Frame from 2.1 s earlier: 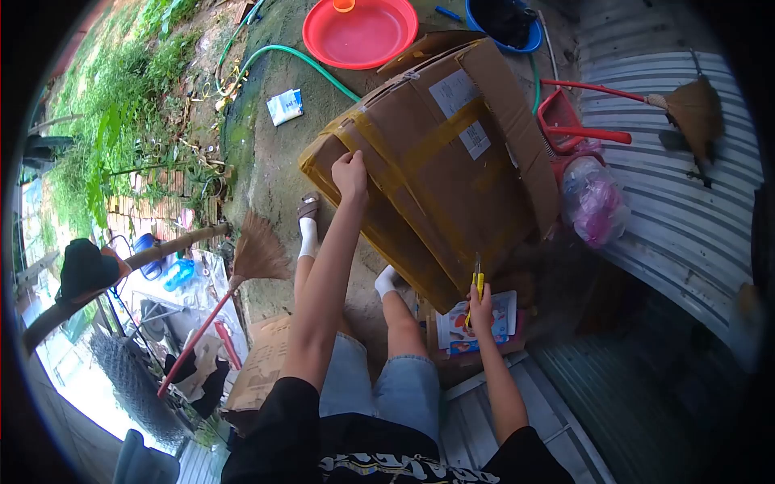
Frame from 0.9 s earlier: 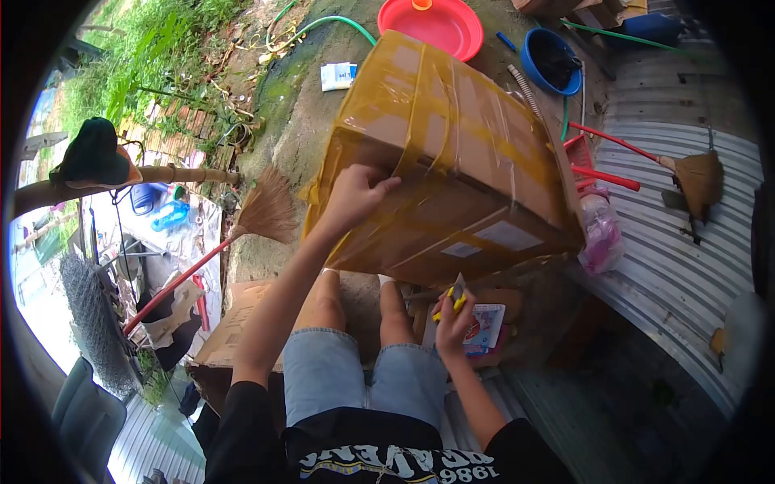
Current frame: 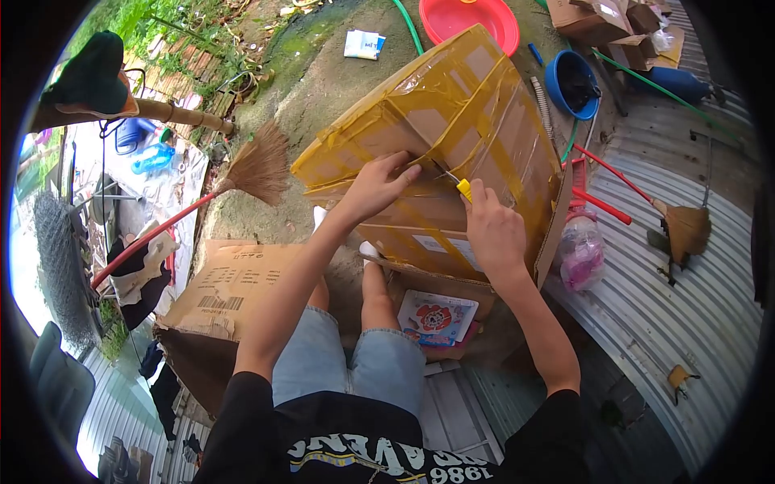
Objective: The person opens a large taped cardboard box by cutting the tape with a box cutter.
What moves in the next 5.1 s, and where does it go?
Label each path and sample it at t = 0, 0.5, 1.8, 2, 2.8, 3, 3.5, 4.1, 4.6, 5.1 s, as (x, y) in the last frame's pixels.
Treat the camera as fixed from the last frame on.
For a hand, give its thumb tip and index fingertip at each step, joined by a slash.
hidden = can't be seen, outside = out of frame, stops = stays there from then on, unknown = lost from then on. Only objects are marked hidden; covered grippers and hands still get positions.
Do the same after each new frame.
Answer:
large cardboard box with yellow tape: (442, 151) (452, 145) (474, 178) (480, 182) (495, 181) (474, 168) (424, 183) (399, 181) (346, 189) (324, 190)
yellow box cutter: (464, 188) (502, 248) (516, 287) (520, 291) (547, 310) (505, 332) (456, 358) (427, 221) (343, 134) (429, 46)
left hand: (418, 168)/(408, 161) (421, 184)/(406, 189) (443, 226)/(451, 203) (457, 235)/(462, 202) (469, 177)/(480, 170) (408, 194)/(424, 187) (335, 173)/(331, 170) (340, 216)/(346, 182) (330, 233)/(323, 216) (326, 260)/(317, 247)
right hand: (466, 199)/(479, 195) (502, 255)/(511, 249) (509, 288)/(516, 289) (512, 298)/(523, 290) (538, 311)/(549, 302) (498, 335)/(508, 326) (452, 363)/(455, 353) (424, 233)/(425, 211) (318, 163)/(349, 149) (414, 82)/(437, 72)

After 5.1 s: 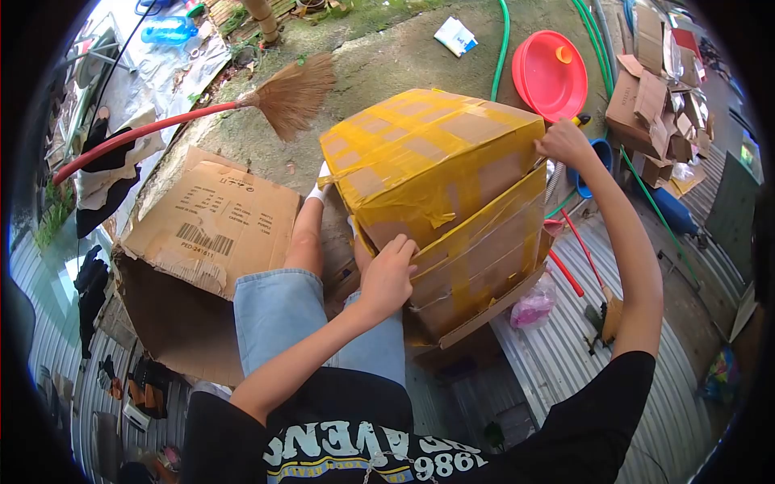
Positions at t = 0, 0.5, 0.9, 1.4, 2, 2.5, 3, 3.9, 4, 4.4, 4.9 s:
large cardboard box with yellow tape: (442, 206) (449, 202) (475, 205) (516, 233) (515, 230) (501, 245) (504, 280) (485, 255) (492, 264) (493, 256) (484, 257)
yellow box cutter: (564, 131) (601, 163) (531, 197) (433, 302) (453, 304) (531, 268) (529, 340) (453, 396) (473, 400) (535, 281) (506, 261)
left hand: (414, 269)/(414, 256) (365, 256)/(372, 239) (403, 243)/(411, 206) (472, 239)/(470, 213) (480, 220)/(463, 189) (464, 209)/(445, 195) (493, 249)/(482, 231) (459, 239)/(448, 232) (456, 240)/(436, 229) (449, 259)/(441, 254) (445, 263)/(440, 264)
right hand: (535, 146)/(554, 151) (604, 167)/(598, 153) (524, 200)/(534, 193) (426, 302)/(434, 300) (446, 303)/(456, 308) (525, 260)/(536, 271) (530, 328)/(532, 326) (463, 385)/(464, 386) (483, 397)/(484, 397) (535, 285)/(536, 282) (501, 261)/(510, 263)

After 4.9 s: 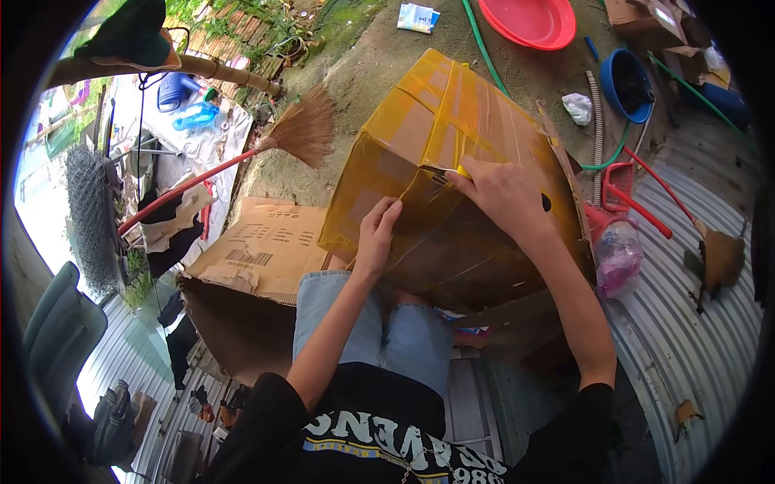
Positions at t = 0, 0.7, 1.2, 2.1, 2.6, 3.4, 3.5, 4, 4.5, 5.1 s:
large cardboard box with yellow tape: (454, 188) (477, 189) (475, 203) (457, 180) (415, 200) (423, 189) (432, 179) (471, 184) (499, 186) (506, 140)
yellow box cutter: (466, 177) (488, 221) (552, 275) (508, 219) (540, 282) (526, 218) (524, 219) (588, 201) (671, 211) (572, 329)
left hand: (396, 204)/(403, 210) (403, 232)/(410, 230) (395, 253)/(399, 245) (428, 303)/(427, 284) (442, 322)/(449, 311) (429, 291)/(431, 283) (430, 269)/(432, 265) (497, 217)/(499, 215) (441, 185)/(472, 183) (392, 214)/(413, 203)
right hand: (454, 177)/(479, 180) (468, 224)/(492, 225) (541, 278)/(560, 279) (460, 251)/(464, 256) (500, 281)/(497, 274) (505, 208)/(517, 200) (507, 204)/(517, 198) (574, 202)/(596, 198) (661, 206)/(665, 207) (576, 314)/(579, 316)

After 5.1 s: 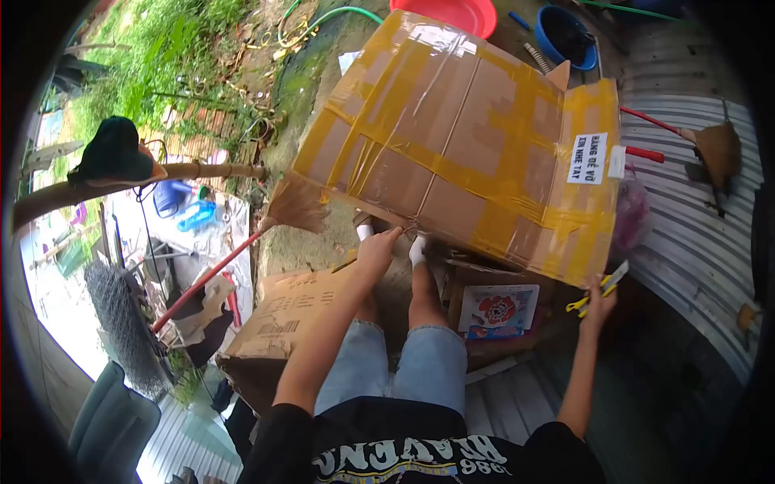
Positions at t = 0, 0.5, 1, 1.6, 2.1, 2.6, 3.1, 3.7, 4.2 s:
large cardboard box with yellow tape: (460, 145) (439, 167) (421, 162) (390, 169) (357, 180) (376, 171) (377, 170) (390, 168) (418, 168)
yellow box cutter: (596, 293) (522, 321) (515, 248) (345, 204) (351, 150) (339, 142) (369, 114) (426, 166) (431, 174)
left hand: (386, 250)/(402, 235) (343, 216)/(331, 197) (330, 227)/(334, 216) (352, 243)/(348, 233) (336, 226)/(325, 214) (347, 219)/(350, 207) (349, 217)/(355, 205) (339, 198)/(316, 185) (337, 200)/(319, 182)
right hand: (594, 276)/(598, 278) (518, 306)/(525, 307) (508, 250)/(515, 240) (347, 210)/(346, 196) (350, 165)/(346, 164) (347, 172)/(353, 171) (370, 131)/(367, 135) (415, 196)/(397, 175) (356, 216)/(347, 200)

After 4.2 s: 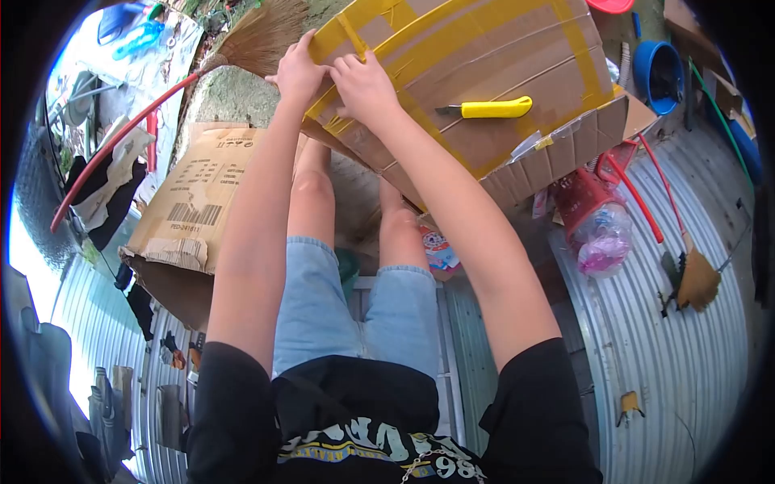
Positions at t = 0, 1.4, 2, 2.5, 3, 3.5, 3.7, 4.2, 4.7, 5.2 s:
large cardboard box with yellow tape: (466, 85) (437, 81) (414, 80) (411, 75) (411, 68) (412, 70) (415, 72) (420, 70) (439, 64) (414, 65)
yellow box cutter: (487, 109) (487, 109) (454, 102) (303, 67) (321, 69) (321, 61) (320, 59) (323, 71) (332, 74) (330, 81)
left hand: (327, 66)/(311, 31) (350, 116)/(324, 115) (344, 125)/(320, 119) (343, 122)/(335, 123) (347, 136)/(352, 135) (361, 154)/(344, 144) (362, 149)/(344, 138) (370, 155)/(353, 147) (378, 148)/(361, 138) (367, 164)/(355, 144)
right hand: (346, 102)/(344, 74) (434, 73)/(448, 51) (459, 101)/(455, 83) (323, 71)/(326, 51) (328, 95)/(331, 87) (333, 93)/(339, 94) (331, 94)/(338, 94) (333, 106)/(340, 109) (335, 103)/(335, 103) (332, 111)/(336, 110)

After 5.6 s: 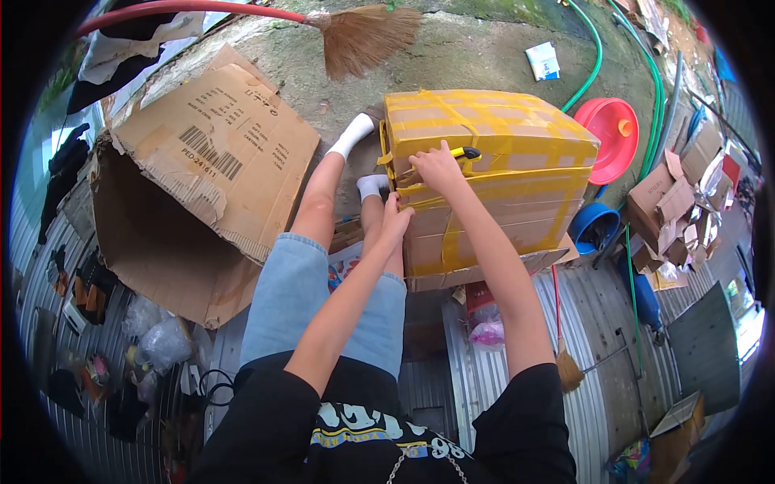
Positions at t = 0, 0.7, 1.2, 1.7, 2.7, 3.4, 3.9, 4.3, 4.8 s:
large cardboard box with yellow tape: (490, 188) (494, 190) (502, 212) (489, 214) (495, 262) (489, 261) (488, 260) (484, 263) (487, 267)
yellow box cutter: (448, 156) (552, 183) (455, 246) (434, 236) (534, 325) (504, 318) (473, 328) (518, 318) (573, 301)
left hand: (414, 214)/(406, 193) (431, 192)/(422, 178) (498, 177)/(492, 161) (527, 177)/(513, 161) (450, 319)/(459, 310) (441, 331)/(454, 315) (430, 331)/(442, 316) (425, 325)/(438, 315) (424, 327)/(440, 319)
right hand: (421, 166)/(422, 166) (540, 174)/(542, 169) (465, 231)/(460, 232) (434, 235)/(435, 238) (527, 324)/(531, 314) (513, 323)/(514, 319) (484, 334)/(485, 332) (530, 321)/(528, 318) (581, 308)/(578, 300)

